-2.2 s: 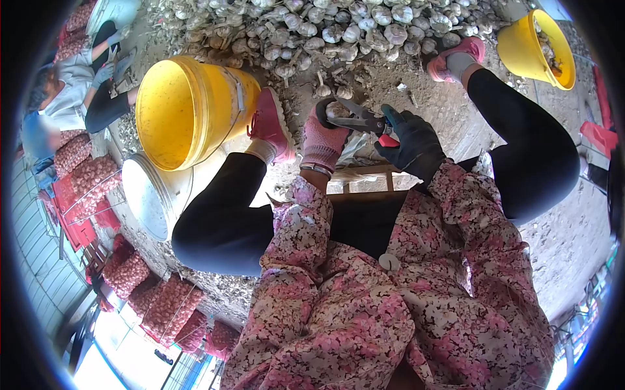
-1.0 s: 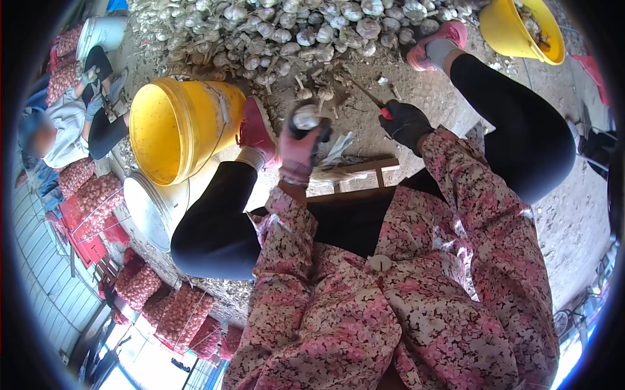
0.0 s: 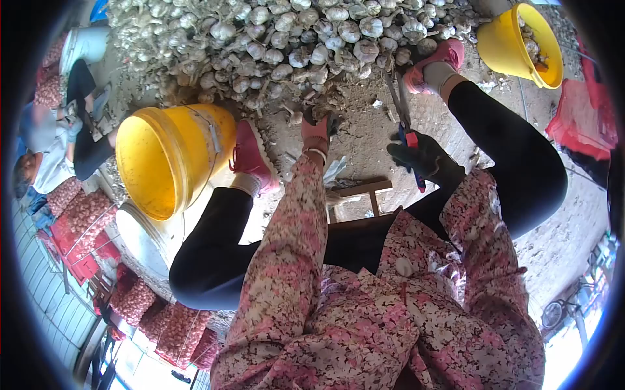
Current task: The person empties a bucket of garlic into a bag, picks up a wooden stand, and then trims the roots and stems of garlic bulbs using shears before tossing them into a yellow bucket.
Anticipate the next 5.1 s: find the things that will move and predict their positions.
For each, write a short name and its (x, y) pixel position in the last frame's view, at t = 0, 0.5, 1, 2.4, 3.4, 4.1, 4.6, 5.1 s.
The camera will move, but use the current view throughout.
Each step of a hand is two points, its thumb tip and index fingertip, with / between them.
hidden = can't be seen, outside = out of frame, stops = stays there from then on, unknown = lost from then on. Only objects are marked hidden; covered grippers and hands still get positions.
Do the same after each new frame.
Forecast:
shears with red and blue handles: (405, 127) (352, 163) (364, 157) (319, 125) (343, 152) (350, 163) (364, 151) (378, 119)
garlic bulb: (317, 111) (318, 158) (340, 162) hidden hidden hidden hidden hidden
garlic bulb: (294, 118) (294, 118) (294, 118) (277, 149) (310, 127) (316, 139) (326, 140) (175, 122)
left hand: (328, 117)/(309, 109) (323, 159)/(314, 146) (346, 164)/(336, 147) (238, 164)/(252, 156) (312, 150)/(296, 133) (328, 163)/(316, 146) (332, 165)/(324, 150) (232, 112)/(247, 96)
right hand: (391, 148)/(393, 136) (369, 179)/(379, 143) (371, 168)/(381, 162) (328, 134)/(338, 117) (355, 172)/(362, 138) (363, 184)/(369, 148) (373, 165)/(379, 154) (366, 132)/(370, 141)

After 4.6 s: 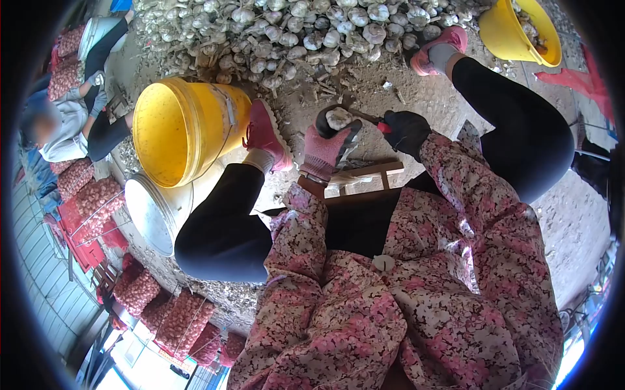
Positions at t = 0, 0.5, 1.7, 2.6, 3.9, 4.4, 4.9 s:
shears with red and blue handles: (374, 121) (386, 88) (362, 105) (357, 120) (378, 115) (372, 117) (384, 86)
garlic bulb: (338, 118) (196, 78) hidden hidden hidden hidden hidden
garlic bulb: hidden hidden (309, 88) (322, 112) (303, 105) (311, 105) hidden
left hand: (343, 128)/(335, 114) (250, 73)/(265, 61) (330, 105)/(300, 76) (338, 120)/(314, 105) (321, 119)/(315, 100) (303, 116)/(306, 101) (299, 56)/(298, 58)
right hand: (384, 133)/(389, 124) (375, 99)/(379, 109) (369, 129)/(384, 91) (367, 134)/(371, 121) (370, 132)/(377, 126) (364, 136)/(370, 136) (374, 91)/(367, 106)

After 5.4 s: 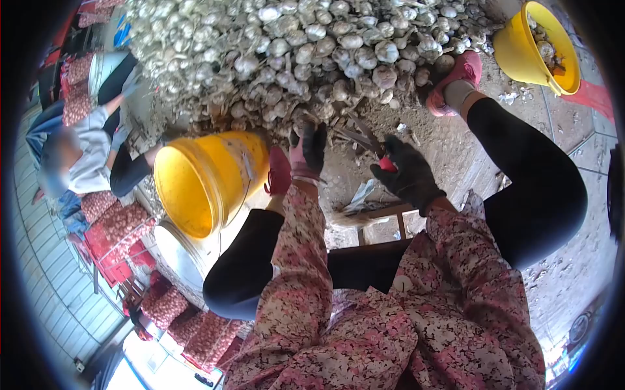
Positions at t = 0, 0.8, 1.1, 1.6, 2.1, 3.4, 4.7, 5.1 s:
shears with red and blue handles: (377, 149) (380, 172) (379, 193) (369, 187) (384, 157) (381, 174) (372, 159) (333, 136)
garlic bulb: (305, 121) (343, 176) (305, 178) (281, 182) hidden hidden hidden hidden
garlic bulb: hidden hidden hidden hidden hidden (324, 166) (183, 196) hidden
left hand: (309, 125)/(306, 120) (351, 185)/(343, 170) (307, 189)/(309, 174) (279, 194)/(281, 173) (289, 146)/(283, 134) (330, 172)/(313, 154) (287, 167)/(279, 159) (319, 152)/(322, 150)
right hand: (375, 168)/(387, 140) (387, 184)/(391, 175) (370, 210)/(379, 190) (366, 205)/(372, 207) (371, 167)/(374, 175) (373, 194)/(381, 171) (362, 174)/(365, 176) (342, 146)/(350, 132)

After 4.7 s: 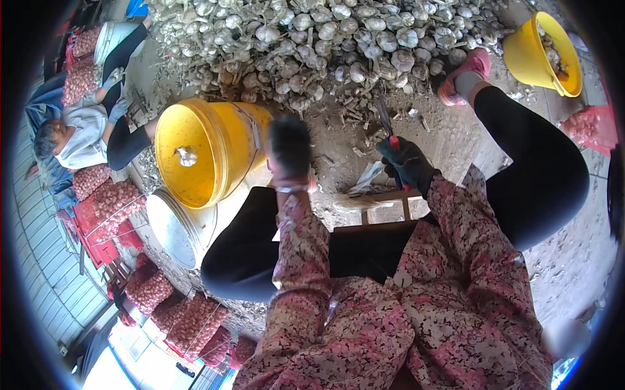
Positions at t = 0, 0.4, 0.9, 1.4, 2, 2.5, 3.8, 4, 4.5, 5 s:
shears with red and blue handles: (390, 133) (349, 110) (346, 120) (382, 148) (372, 153) (370, 165) (376, 124) (378, 143) (385, 156) (375, 170)
garlic bulb: hidden hidden hidden (336, 144) (340, 145) (334, 160) hidden hidden hidden hidden
garlic bulb: hidden hidden hidden (299, 106) (299, 106) (299, 106) (330, 112) (346, 132) (364, 155) (337, 152)
left hand: (300, 135)/(294, 126) (330, 128)/(333, 127) (300, 125)/(327, 128) (323, 136)/(341, 133) (355, 159)/(334, 132) (348, 169)/(333, 152) (338, 123)/(319, 107) (358, 147)/(336, 117) (368, 165)/(352, 138) (327, 160)/(337, 148)
right hand: (379, 145)/(381, 150) (357, 120)/(366, 108) (356, 136)/(362, 119) (375, 172)/(383, 155) (384, 172)/(386, 135) (386, 175)/(388, 162) (385, 145)/(398, 120) (389, 162)/(402, 134) (393, 166)/(398, 162) (369, 187)/(375, 173)

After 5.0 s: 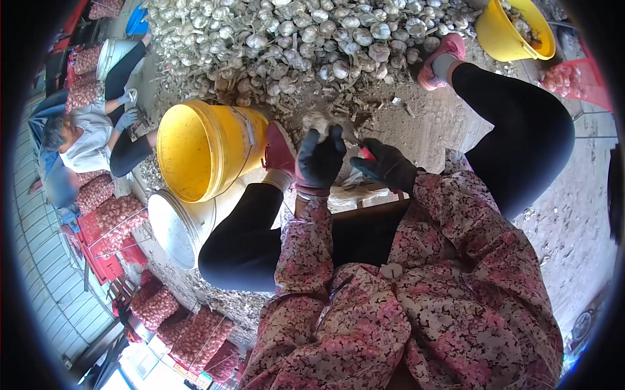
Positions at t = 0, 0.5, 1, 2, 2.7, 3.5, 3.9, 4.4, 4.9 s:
shears with red and blue handles: (359, 146) (383, 113) (381, 103) (436, 38) (465, 91) (440, 110) (434, 114) (427, 110) (423, 118)
garlic bulb: (317, 124) (189, 148) hidden hidden hidden hidden hidden hidden hidden
garlic bulb: hidden hidden (294, 51) (327, 98) (377, 98) (401, 91) (443, 54) (416, 60) (387, 88)
left hand: (310, 134)/(318, 123) (268, 107)/(268, 97) (305, 51)/(277, 54) (339, 105)/(331, 99) (379, 100)/(372, 98) (404, 99)/(398, 89) (430, 50)/(443, 50) (399, 59)/(421, 60) (397, 97)/(395, 97)
right hand: (355, 161)/(361, 151) (371, 123)/(374, 138) (370, 109)/(373, 118) (435, 55)/(422, 54) (454, 94)/(444, 100) (428, 109)/(418, 119) (424, 117)/(413, 123) (414, 118)/(409, 121) (408, 118)/(403, 128)

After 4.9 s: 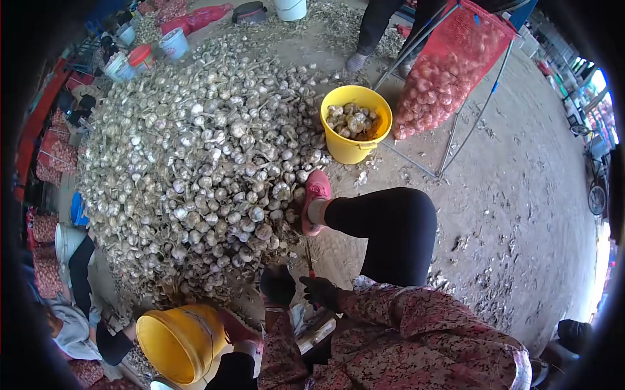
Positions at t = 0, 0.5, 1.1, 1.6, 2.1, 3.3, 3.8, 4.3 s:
shears with red and blue handles: (311, 270) (312, 274) (311, 274) (293, 277) (280, 276) (290, 297) (278, 313) (281, 287)
garlic bulb: (274, 267) (284, 267) (274, 288) (199, 307) hidden hidden hidden hidden
garlic bulb: hidden hidden hidden hidden (215, 248) (268, 304) (246, 311) (163, 350)
left hand: (284, 270)/(283, 270) (296, 271)/(293, 275) (272, 292)/(272, 290) (200, 303)/(185, 304) (219, 253)/(207, 248) (276, 309)/(262, 301) (242, 315)/(247, 308) (189, 323)/(190, 309)
right hand: (300, 279)/(302, 285) (302, 280)/(303, 291) (303, 280)/(306, 289) (287, 285)/(291, 290) (275, 287)/(280, 290) (298, 302)/(300, 293) (280, 324)/(286, 318) (274, 293)/(278, 304)

